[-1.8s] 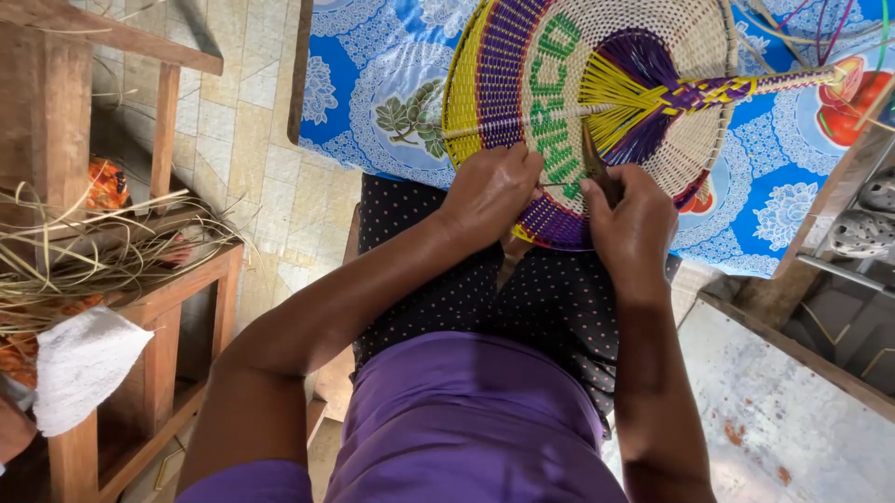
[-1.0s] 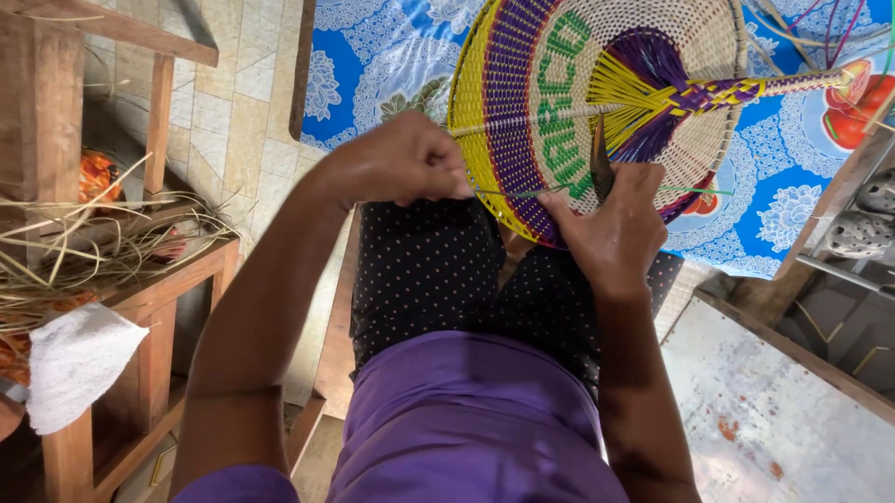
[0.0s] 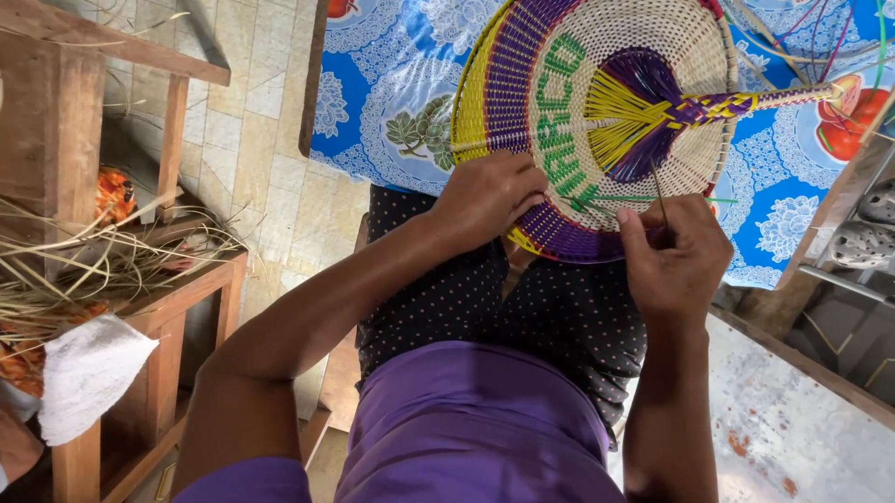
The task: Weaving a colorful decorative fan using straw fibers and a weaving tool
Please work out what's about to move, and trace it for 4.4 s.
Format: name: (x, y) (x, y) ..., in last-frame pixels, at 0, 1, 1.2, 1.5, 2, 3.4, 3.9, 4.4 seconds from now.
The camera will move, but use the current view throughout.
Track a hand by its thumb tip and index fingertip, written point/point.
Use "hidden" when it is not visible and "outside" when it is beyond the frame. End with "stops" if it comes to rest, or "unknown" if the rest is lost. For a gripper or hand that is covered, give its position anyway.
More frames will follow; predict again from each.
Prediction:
small dark-handled knife: (663, 217) (655, 199) (669, 190) (663, 193) (664, 187) hidden (607, 207) (594, 190)
thin green straw strip: (622, 198) (616, 199) (620, 198) (618, 198) (618, 197) (610, 198) (674, 200) (626, 195)
thin metal weaving needle: (598, 207) (593, 206) (599, 205) (596, 205) (599, 205) (570, 195) (557, 195) (529, 191)
left hand: (545, 198)/(539, 194) (537, 205)/(543, 199) (538, 206)/(545, 197) (537, 206)/(549, 196) (529, 198)/(548, 195) (536, 197)/(545, 176) (542, 198)/(537, 193) (526, 206)/(520, 198)
right hand: (622, 206)/(638, 228) (628, 203)/(638, 225) (631, 204)/(649, 211) (626, 206)/(646, 212) (628, 207)/(646, 215) (607, 208)/(628, 210) (582, 210)/(588, 199) (563, 215)/(602, 190)

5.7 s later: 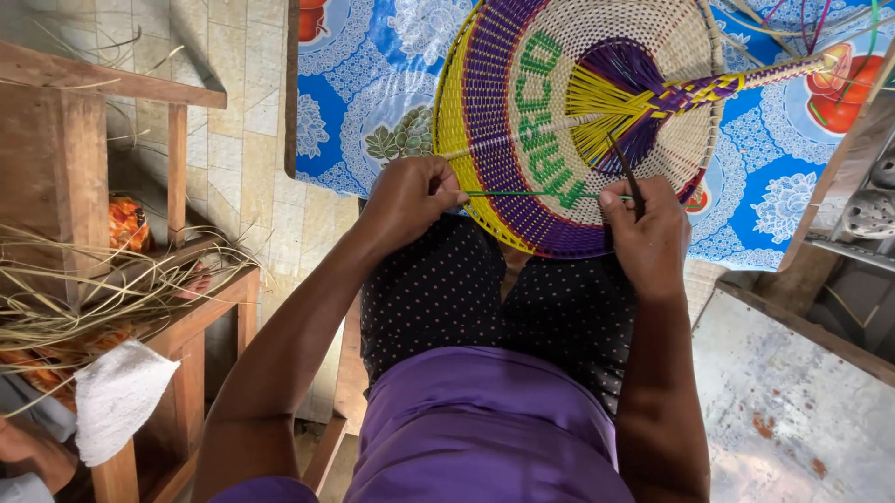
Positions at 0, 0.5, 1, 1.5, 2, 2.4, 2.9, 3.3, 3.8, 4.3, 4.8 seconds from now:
small dark-handled knife: (629, 179) (630, 177) (630, 177) (630, 177) (630, 177) (630, 177) (632, 177) (632, 177) (630, 176) (580, 215) (558, 225)
thin green straw strip: (517, 194) (493, 192) (476, 192) (463, 190) (452, 185) (449, 184) (450, 183) (451, 183) (449, 182) (463, 193) (494, 276)
thin metal weaving needle: (464, 196) (428, 194) (395, 193) (369, 189) (353, 180) (349, 177) (347, 175) (346, 175) (345, 174) (412, 261) (506, 351)
left hand: (462, 197)/(455, 195) (425, 196)/(421, 195) (391, 195)/(388, 194) (363, 193)/(359, 185) (352, 185)/(343, 179) (347, 180)/(339, 177) (343, 176)/(338, 174) (341, 175)/(336, 174) (340, 177)/(336, 173) (415, 270)/(403, 260) (501, 357)/(498, 353)
right hand: (604, 191)/(612, 190) (605, 187)/(616, 190) (607, 188)/(616, 195) (607, 189)/(614, 196) (609, 190)/(616, 195) (609, 188)/(617, 194) (608, 192)/(616, 195) (609, 191)/(616, 196) (608, 188)/(616, 195) (593, 218)/(584, 219) (579, 239)/(565, 211)

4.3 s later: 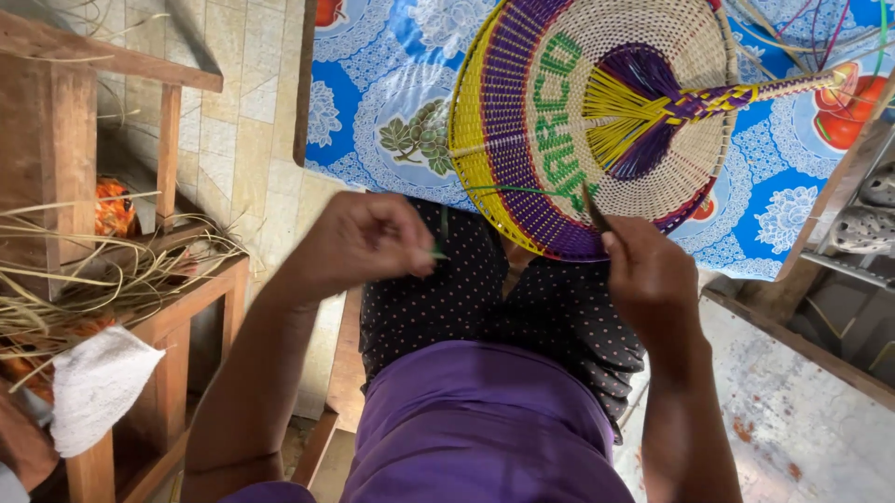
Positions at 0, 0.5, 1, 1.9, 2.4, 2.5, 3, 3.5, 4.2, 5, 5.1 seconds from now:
small dark-handled knife: (597, 217) (572, 227) (568, 228) (603, 245) (775, 261) (812, 264) (680, 189) (674, 188) (664, 209) (656, 207) (662, 199)
thin green straw strip: (489, 189) (520, 274) (538, 284) (583, 373) (691, 307) (715, 292) (846, 212) (853, 197) (769, 185) stops
thin metal weaving needle: (434, 256) (530, 349) (551, 382) (728, 267) (806, 217) (739, 217) (614, 198) stops
left hand: (436, 265)/(424, 255) (524, 355)/(521, 352) (544, 385)/(536, 377) (564, 357)/(551, 352) (537, 209)/(538, 214) (545, 202)/(557, 200) (545, 205)/(568, 197) stops
right hand: (610, 220)/(600, 221) (593, 241)/(579, 213) (587, 238)/(576, 211) (570, 270)/(590, 218) (864, 245)/(869, 267) (747, 209)/(767, 229) (640, 194)/(668, 219) (639, 195)/(663, 215) (630, 204)/(668, 235) (638, 203)/(658, 228) (642, 202)/(661, 225)

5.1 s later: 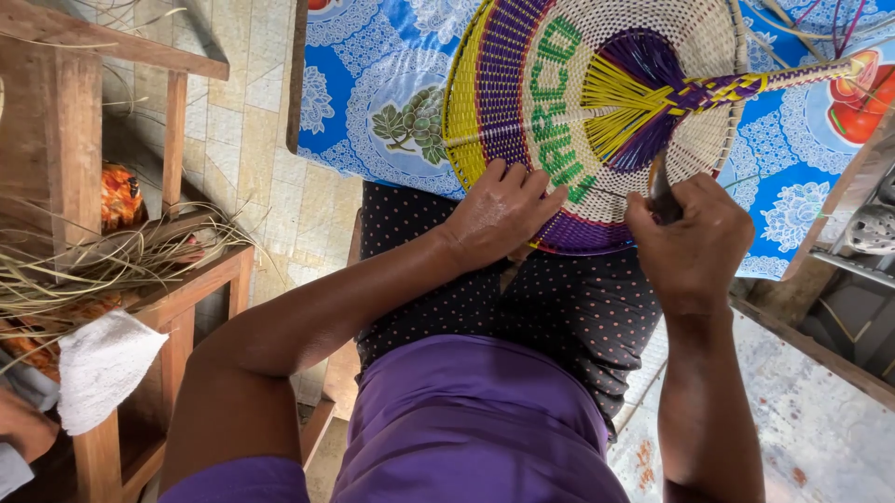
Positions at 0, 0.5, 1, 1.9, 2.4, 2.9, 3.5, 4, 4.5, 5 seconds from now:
small dark-handled knife: (660, 190) (683, 152) (676, 156) (643, 158) (614, 160) (598, 163) (664, 183) (664, 177) (663, 173) (656, 166)
thin green straw strip: (775, 178) (803, 194) (812, 183) (774, 190) (708, 203) (523, 212) (597, 188) stops
thin metal weaving needle: (610, 193) (618, 179) (616, 182) (581, 184) (551, 189) (469, 213) (588, 192) (580, 186) (588, 186) (587, 184)
left hand: (541, 192)/(559, 187) (539, 192)/(570, 182) (544, 195)/(564, 185) (541, 193)/(542, 161) (544, 190)/(531, 191) (446, 218)/(442, 221) (572, 192)/(561, 198) (543, 184)/(540, 180) (529, 195)/(548, 186) (525, 192)/(541, 187)
right hand: (640, 193)/(658, 217) (641, 175)/(665, 179) (639, 183)/(669, 202) (608, 182)/(635, 187) (598, 181)/(611, 184) (542, 208)/(608, 175) (612, 190)/(629, 193) (617, 185)/(646, 208) (623, 182)/(642, 204) (618, 181)/(651, 208)

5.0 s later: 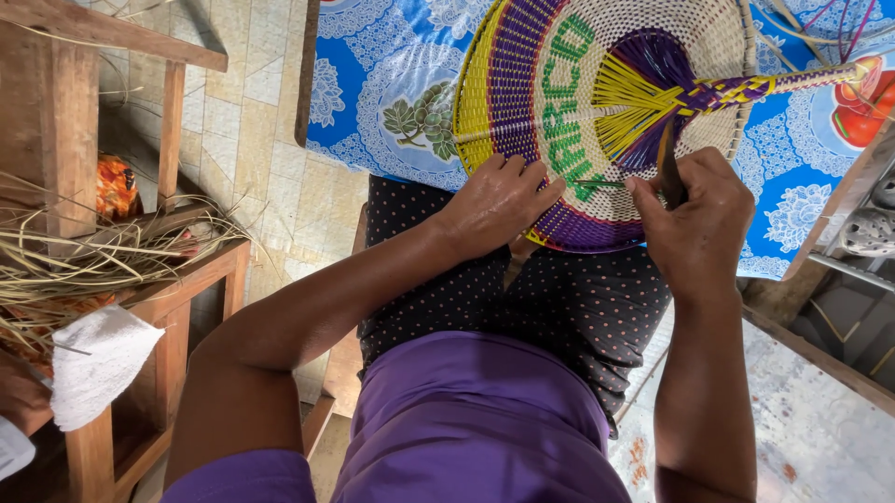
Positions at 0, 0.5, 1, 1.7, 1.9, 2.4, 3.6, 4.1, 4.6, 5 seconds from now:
small dark-handled knife: (668, 166) (695, 155) (683, 156) (673, 130) (672, 132) (670, 145) (662, 164) (661, 164) (660, 164) (615, 169)
thin metal weaving needle: (598, 183) (611, 182) (605, 179) (606, 171) (606, 170) (603, 180) (595, 185) (597, 185) (584, 182) (563, 179)
left hand: (536, 190)/(553, 185) (535, 191)/(556, 184) (534, 193)/(557, 184) (536, 188)/(557, 184) (535, 191)/(557, 185) (540, 194)/(552, 185) (545, 199)/(551, 183) (544, 194)/(548, 181) (542, 197)/(529, 159) (535, 200)/(520, 161)
right hand: (629, 180)/(663, 207) (643, 176)/(679, 187) (635, 173)/(673, 196) (632, 162)/(668, 166) (631, 162)/(658, 166) (629, 175)/(656, 179) (629, 189)/(650, 199) (631, 190)/(649, 197) (628, 189)/(655, 194) (606, 196)/(612, 178)

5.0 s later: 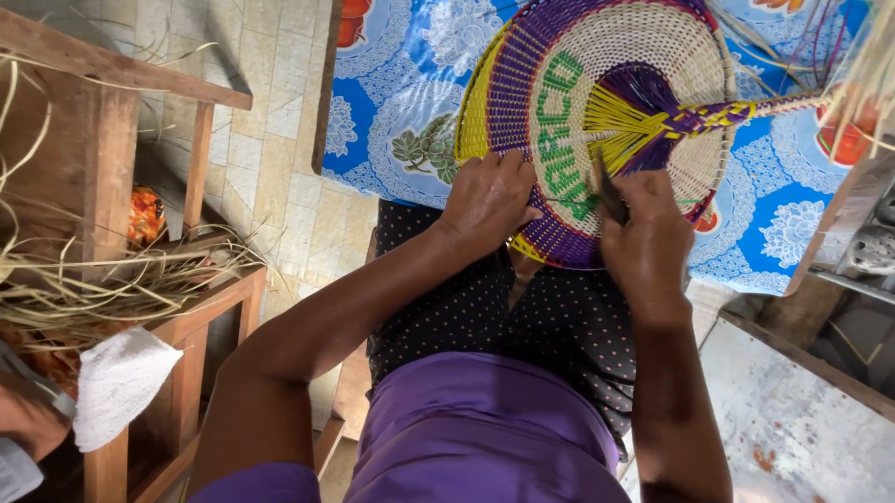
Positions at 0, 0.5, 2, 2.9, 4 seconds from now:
small dark-handled knife: (607, 189) (595, 191) (627, 191) stops
thin green straw strip: (587, 200) (564, 200) (527, 197) (499, 195) (497, 193)
thin metal weaving needle: (559, 200) (505, 199) (484, 198) (426, 195) (421, 190)
left hand: (534, 221)/(518, 184) (494, 195)/(491, 197) (480, 198)/(474, 197) (420, 196)/(418, 198) (419, 192)/(416, 190)
right hand: (600, 214)/(604, 198) (581, 211)/(590, 201) (610, 201)/(615, 202) stops

